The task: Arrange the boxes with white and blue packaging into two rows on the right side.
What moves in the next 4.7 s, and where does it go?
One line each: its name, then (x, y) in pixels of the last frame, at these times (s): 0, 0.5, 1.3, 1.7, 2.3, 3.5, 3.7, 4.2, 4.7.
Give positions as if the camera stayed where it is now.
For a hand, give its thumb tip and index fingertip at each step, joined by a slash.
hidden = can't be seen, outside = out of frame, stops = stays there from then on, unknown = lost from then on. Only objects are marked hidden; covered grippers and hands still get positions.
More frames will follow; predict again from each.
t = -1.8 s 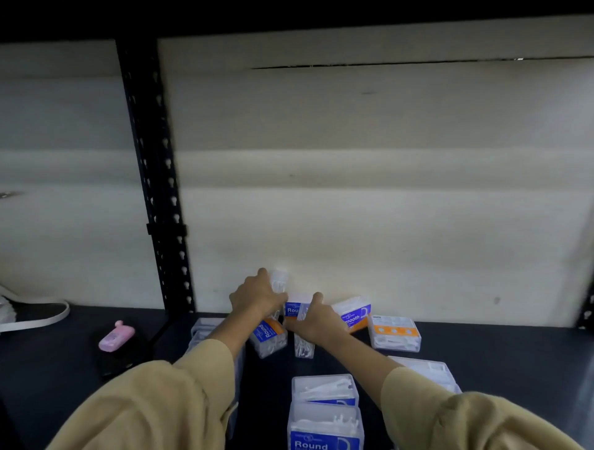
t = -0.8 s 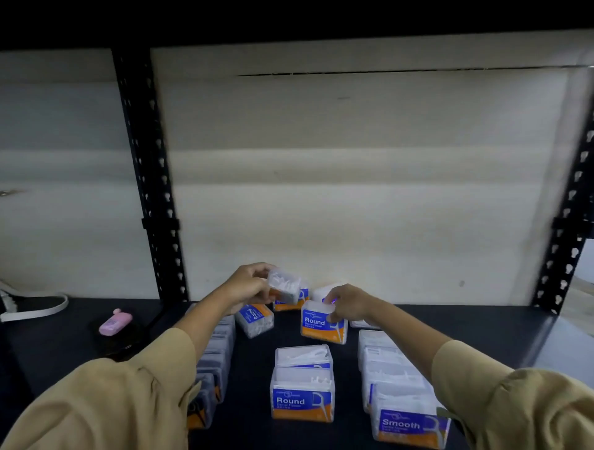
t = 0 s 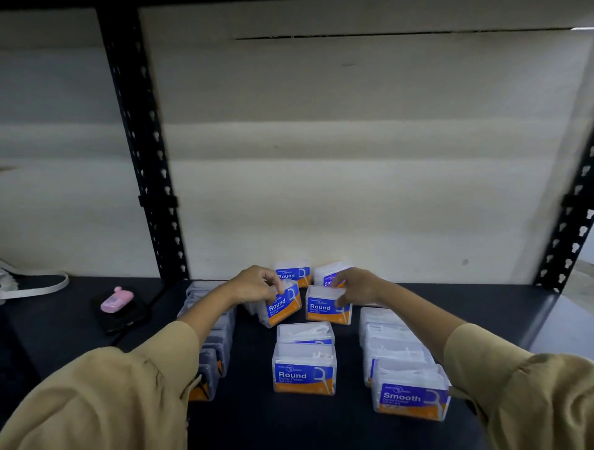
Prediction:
blue Round floss pick box: (329, 305) (321, 311) (302, 315) (306, 321) stops
blue Round floss pick box: (280, 304) (288, 302) (301, 299) (302, 303) (308, 309) stops
blue Round floss pick box: (251, 307) (251, 307) (251, 307) (251, 307) (256, 295) (274, 285) (286, 291) (300, 294) (306, 293)
blue Round floss pick box: (293, 275) (293, 275) (293, 275) (293, 275) (289, 270) (303, 251) (313, 251) (307, 262) (298, 270)
left hand: (273, 300)/(282, 295) (282, 297)/(292, 284) (291, 292)/(311, 296) (299, 287)/(308, 290) (266, 300)/(248, 282) (280, 284)/(280, 258) (293, 291)/(291, 271) (303, 294)/(313, 286) (291, 291)/(300, 287)
right hand: (335, 305)/(334, 285) (336, 308)/(326, 291) (321, 303)/(323, 307) (322, 299)/(325, 307) (302, 268)/(294, 252) (308, 248)/(315, 233) (316, 247)/(325, 232) (310, 255)/(317, 239) (299, 262)/(304, 246)

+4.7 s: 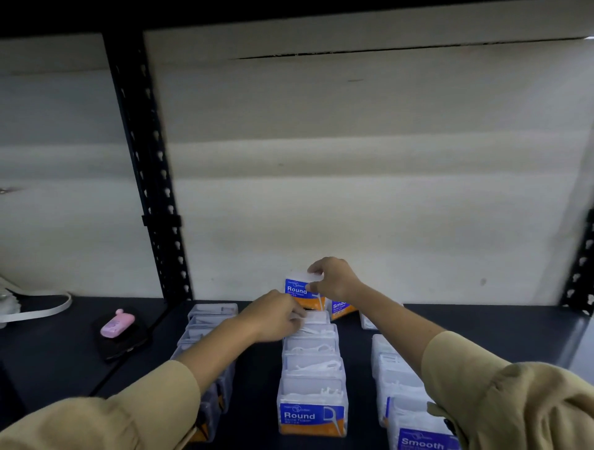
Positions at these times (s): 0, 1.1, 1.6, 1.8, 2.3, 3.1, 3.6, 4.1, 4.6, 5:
blue Round floss pick box: (304, 293) (316, 308) stops
blue Smooth floss pick box: (369, 321) (369, 321) (369, 321) (369, 321) (392, 308) (421, 318) (419, 317) (412, 322) (412, 327) (414, 334)
blue Smooth floss pick box: (342, 308) (342, 308) (342, 308) (355, 299) (350, 299) (362, 309) (360, 307) (378, 306) (396, 309) (397, 317)
left hand: (298, 316)/(307, 311) (300, 324)/(312, 315) (334, 301)/(340, 283) (343, 295)/(345, 281) (342, 295)/(340, 279) (353, 303)/(354, 283) (355, 302)/(353, 283) (365, 301)/(371, 286) (376, 312)/(389, 298) (373, 316)/(389, 312)
right hand: (306, 284)/(311, 266) (328, 289)/(317, 283) (405, 295)/(392, 280) (399, 304)/(392, 283) (389, 321)/(384, 294) (416, 301)/(419, 313) (412, 318)/(410, 303) (407, 322)/(401, 310) (411, 324)/(410, 306) (414, 331)/(412, 315)

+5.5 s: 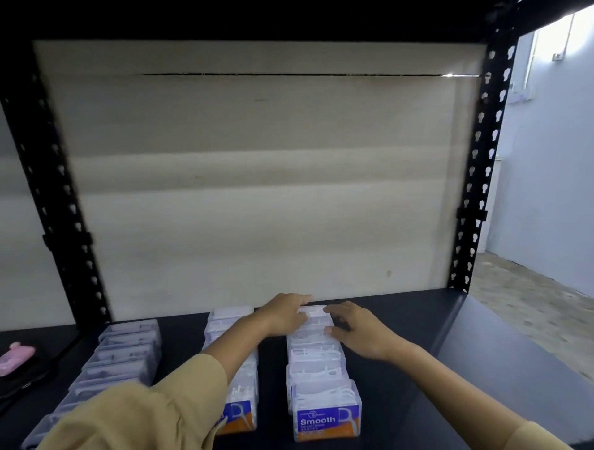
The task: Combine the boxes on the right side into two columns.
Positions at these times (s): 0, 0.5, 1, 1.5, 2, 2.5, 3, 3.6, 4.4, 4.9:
blue Smooth floss pick box: (327, 413) (327, 413) (317, 414) (366, 410) (401, 389) (411, 379) stops
blue Smooth floss pick box: (317, 375) (317, 375) (304, 386) (354, 371) (387, 354) (392, 344) (389, 342) (393, 343) (397, 345) (397, 345)
blue Smooth floss pick box: (316, 354) (316, 354) (324, 355) (319, 369) (339, 378) (365, 382) (367, 380) (358, 383) stops
blue Smooth floss pick box: (312, 339) (312, 339) (326, 338) (326, 337) (343, 346) (359, 346) (360, 345) (350, 350) stops
blue Smooth floss pick box: (314, 325) (314, 325) (314, 325) (314, 325) (314, 325) (314, 325) (314, 325) (317, 338) (312, 336) (328, 331)
blue Smooth floss pick box: (313, 312) (313, 312) (313, 312) (313, 312) (313, 312) (313, 312) (313, 312) (319, 314) (326, 316) (377, 322)
left hand: (304, 314)/(314, 298) (308, 340)/(319, 318) (313, 349)/(325, 327) (313, 364)/(317, 326) (329, 374)/(336, 332) (353, 378)/(354, 336) (355, 378)/(356, 335) (310, 327)/(313, 301) (301, 329)/(303, 313) (316, 329)/(323, 319)
right hand: (324, 325)/(321, 306) (327, 405)/(323, 378) outside/(315, 405) outside/(368, 401) outside/(401, 383) (422, 402)/(401, 356) (425, 423)/(401, 365) (329, 315)/(316, 299) (333, 302)/(316, 300) (388, 310)/(371, 306)

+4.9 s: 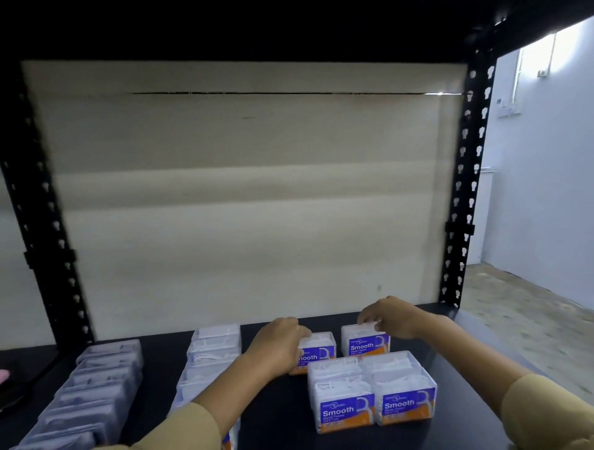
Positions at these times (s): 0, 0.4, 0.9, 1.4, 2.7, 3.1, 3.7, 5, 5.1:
blue Round floss pick box: (188, 394) (188, 394) (188, 394) (188, 394) (188, 394) (188, 394) (188, 394) (216, 406) (216, 407)
blue Round floss pick box: (212, 356) (212, 356) (212, 356) (212, 356) (212, 356) (212, 356) (212, 356) (198, 363) (197, 364)
blue Smooth floss pick box: (405, 398) (405, 398) (405, 398) (397, 401) (413, 377) (413, 375) (417, 372) stops
blue Smooth floss pick box: (390, 363) (390, 363) (390, 363) (380, 369) (395, 349) (396, 348) (401, 345) stops
blue Smooth floss pick box: (343, 406) (343, 406) (343, 406) (354, 404) (378, 379) (380, 379) (366, 377) stops
blue Smooth floss pick box: (335, 369) (335, 369) (335, 369) (352, 370) (372, 351) (374, 351) (361, 345) stops
blue Smooth floss pick box: (314, 351) (333, 350) (344, 352) (343, 350) (352, 331) stops
blue Smooth floss pick box: (365, 341) (375, 345) (376, 346) (373, 348) (392, 331) stops
left hand: (302, 348)/(310, 338) (319, 349)/(330, 339) (344, 355)/(338, 352) (366, 426)/(345, 345) (376, 392)/(369, 331) (376, 392)/(368, 330) (366, 390)/(358, 322) (207, 442)/(204, 369) (206, 442)/(203, 370)
right hand: (377, 327)/(360, 323) (387, 335)/(367, 331) (379, 344)/(366, 330) (387, 433)/(373, 341) (401, 384)/(389, 322) (401, 385)/(388, 322) (406, 382)/(390, 322) (190, 380)/(199, 354) (194, 381)/(203, 354)

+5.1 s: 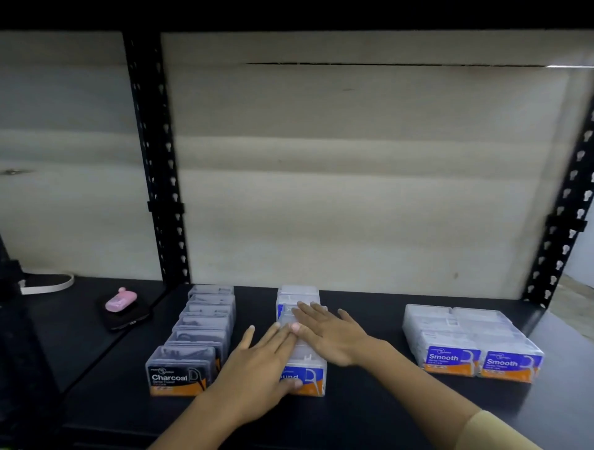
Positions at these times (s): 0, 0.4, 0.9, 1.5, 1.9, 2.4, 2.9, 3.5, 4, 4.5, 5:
blue Round floss pick box: (303, 374) (285, 374) (296, 356) (305, 358) (307, 359) (301, 358) (301, 358) (301, 358) (301, 358) (306, 358) (316, 352)
blue Round floss pick box: (303, 352) (292, 341) (302, 327) (313, 327) (315, 329) (304, 327) (304, 327) (304, 327) (304, 327) (315, 329) (324, 325)
blue Round floss pick box: hidden (335, 346) (345, 352) (350, 361) (352, 363) (360, 363) (360, 363) (360, 363) (360, 363) (352, 364) (358, 356)
blue Round floss pick box: (285, 314) (331, 319) (338, 321) (340, 328) (342, 330) (356, 332) (356, 332) (356, 332) (356, 332) (344, 332) (350, 327)
blue Round floss pick box: (297, 300) (297, 300) (297, 300) (297, 300) (297, 300) (302, 310) (300, 308) (301, 310) (307, 312) (313, 311) (324, 310)
blue Round floss pick box: (298, 289) (298, 289) (298, 289) (298, 289) (298, 289) (305, 293) (315, 297) (343, 313) (350, 316) (344, 316) (350, 314)
left hand: (306, 375)/(300, 317) (283, 382)/(283, 318) (297, 356)/(294, 308) (308, 357)/(305, 307) (321, 361)/(308, 311) (292, 297)/(303, 286) (290, 299)/(299, 289) (294, 302)/(300, 296) (301, 304)/(308, 303) (321, 382)/(312, 300) (331, 371)/(324, 299)
right hand: (293, 325)/(294, 305) (344, 341)/(331, 309) (345, 356)/(340, 304) (353, 367)/(344, 312) (345, 368)/(346, 315) (307, 285)/(296, 280) (317, 285)/(302, 282) (352, 306)/(336, 295) (360, 315)/(341, 306) (348, 376)/(347, 306) (356, 368)/(356, 303)

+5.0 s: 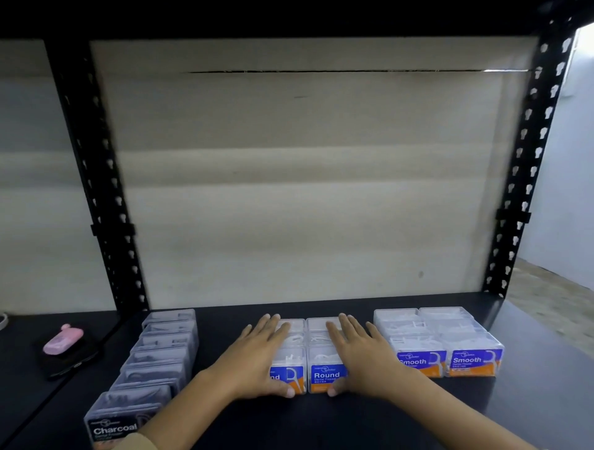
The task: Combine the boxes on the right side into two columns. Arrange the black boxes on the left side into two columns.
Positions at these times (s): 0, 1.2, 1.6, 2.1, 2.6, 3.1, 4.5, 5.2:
blue Round floss pick box: (291, 342) (294, 341) (276, 344) (276, 344) (276, 344) (276, 344) (276, 344) hidden
blue Round floss pick box: (318, 341) (321, 339) (326, 338) (332, 337) stops
blue Round floss pick box: (291, 326) (293, 325) (275, 327) stops
blue Round floss pick box: (320, 325) (320, 321) (339, 320) stops
black Charcoal floss pick box: (122, 418) (122, 418) (122, 418) (122, 418) (108, 438) (78, 434) (134, 389) (123, 393)
black Charcoal floss pick box: (148, 376) (148, 376) (148, 376) (148, 376) (123, 406) (95, 391) (138, 363) hidden
black Charcoal floss pick box: (158, 354) (158, 354) (158, 354) (158, 354) (152, 367) (146, 380) (176, 385) (185, 385)
black Charcoal floss pick box: (163, 340) (163, 340) (163, 340) (163, 340) (163, 340) (152, 351) (177, 354) (191, 350)
left hand: (299, 393)/(290, 315) (302, 386)/(291, 313) (258, 363)/(256, 307) (138, 446)/(154, 345) (131, 429)/(142, 355) (89, 430)/(100, 359) (142, 387)/(157, 328) (170, 335)/(184, 318)
right hand: (327, 385)/(323, 315) (328, 384)/(323, 315) (279, 365)/(276, 315) (180, 357)/(166, 337) (125, 364)/(148, 339) (152, 373)/(147, 335) (178, 382)/(175, 338) (170, 318)/(160, 310)

